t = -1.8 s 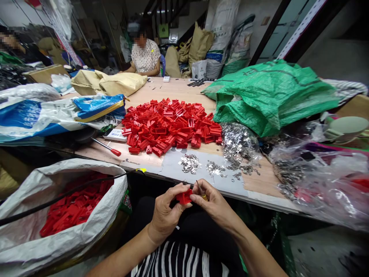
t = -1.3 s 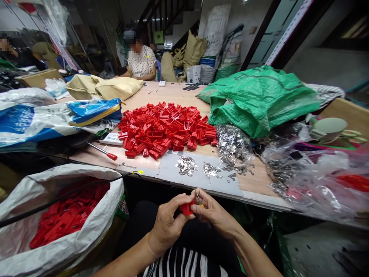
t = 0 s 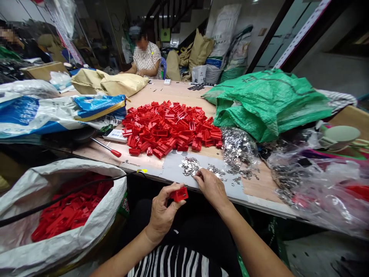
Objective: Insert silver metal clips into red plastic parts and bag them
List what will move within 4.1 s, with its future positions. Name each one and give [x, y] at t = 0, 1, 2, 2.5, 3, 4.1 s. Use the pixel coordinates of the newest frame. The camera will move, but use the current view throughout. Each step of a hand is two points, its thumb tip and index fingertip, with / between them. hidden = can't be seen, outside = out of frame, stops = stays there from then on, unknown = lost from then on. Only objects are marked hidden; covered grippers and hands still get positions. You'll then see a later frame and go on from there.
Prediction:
red plastic part: [180, 195] [182, 194] [182, 180] [182, 180] [183, 180] [183, 190]
small yellow-handled screwdriver: hidden [196, 189] [189, 186] [189, 185] hidden hidden
left hand: [183, 200]/[181, 187] [187, 200]/[187, 188] [185, 185]/[189, 174] [186, 185]/[189, 175] [185, 185]/[189, 175] [180, 183]/[183, 185]
right hand: [197, 176]/[198, 178] [188, 191]/[191, 191] [194, 187]/[189, 186] [193, 187]/[189, 187] [193, 186]/[187, 186] [191, 195]/[182, 185]

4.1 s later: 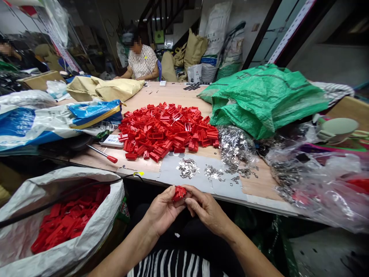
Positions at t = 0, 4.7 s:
right hand: [186, 198]/[178, 188] [186, 142]/[186, 140]

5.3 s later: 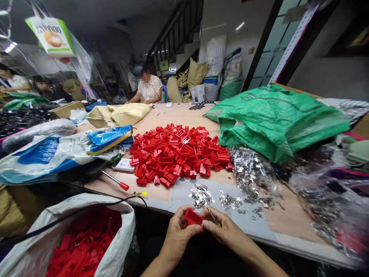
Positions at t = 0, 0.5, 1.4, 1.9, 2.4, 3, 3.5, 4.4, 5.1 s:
red plastic part: [194, 219] [192, 226] [189, 217] [189, 218] [184, 212] [190, 216] [193, 228] [196, 236] [196, 228]
small yellow-handled screwdriver: [212, 215] hidden hidden hidden [222, 200] hidden hidden [212, 222] [214, 224]
silver metal clip: hidden hidden hidden hidden [206, 202] [198, 213] hidden hidden hidden
left hand: [202, 226]/[194, 210] [191, 219]/[195, 215] [188, 211]/[189, 201] [192, 217]/[187, 206] [193, 217]/[185, 203] [196, 221]/[190, 202] [189, 219]/[199, 214] [193, 224]/[198, 209] [204, 235]/[202, 223]
right hand: [203, 219]/[201, 222] [230, 193]/[228, 195] [223, 188]/[223, 189] [225, 188]/[226, 186] [209, 204]/[210, 201] [201, 215]/[200, 216] [203, 220]/[198, 223] [200, 225]/[205, 227] [204, 224]/[209, 227]

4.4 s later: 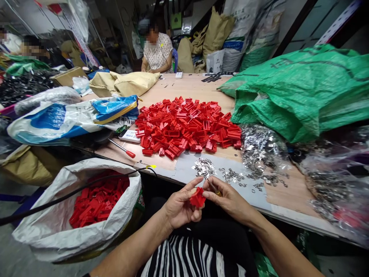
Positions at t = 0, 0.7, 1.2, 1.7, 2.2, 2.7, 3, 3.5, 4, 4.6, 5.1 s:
red plastic part: [198, 199] [199, 193] [193, 187] [192, 185] [196, 193] [201, 200] [194, 187] [188, 182] [191, 183] [194, 185] [190, 180]
small yellow-handled screwdriver: [214, 189] [216, 191] [217, 186] [219, 181] [210, 190] [215, 194] [214, 184] [217, 181] [220, 178] [214, 184] [206, 185]
left hand: [196, 189]/[202, 178] [205, 199]/[204, 189] [199, 192]/[196, 184] [197, 189]/[195, 181] [203, 198]/[204, 189] [207, 208]/[206, 195] [194, 187]/[192, 182] [182, 177]/[189, 180] [192, 182]/[189, 176] [198, 188]/[198, 174] [197, 186]/[195, 177]
right hand: [203, 191]/[207, 192] [206, 190]/[210, 193] [207, 179]/[206, 180] [208, 180]/[209, 180] [199, 192]/[205, 194] [210, 201]/[207, 197] [206, 189]/[204, 186] [209, 179]/[208, 180] [209, 178]/[210, 178] [202, 184]/[206, 184] [208, 184]/[202, 179]

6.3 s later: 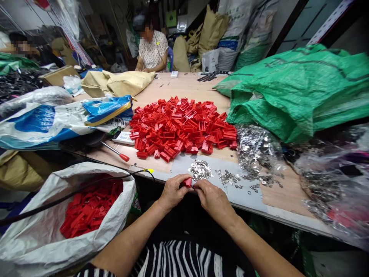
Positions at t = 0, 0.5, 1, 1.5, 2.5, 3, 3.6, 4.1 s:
red plastic part: [187, 182] [186, 189] [189, 190] [158, 198] hidden hidden hidden hidden
red plastic part: hidden hidden hidden hidden [212, 153] [187, 192] [184, 189] [190, 191]
left hand: [193, 188]/[195, 177] [186, 183]/[184, 188] [185, 183]/[186, 185] [158, 193]/[156, 200] [177, 199]/[177, 192] [194, 198]/[189, 186] [189, 197]/[183, 185] [193, 197]/[192, 185]
right hand: [199, 189]/[193, 189] [200, 193]/[192, 179] [196, 192]/[189, 185] [207, 173]/[203, 173] [218, 155]/[216, 152] [212, 180]/[210, 178] [223, 168]/[222, 169] [202, 188]/[199, 188]

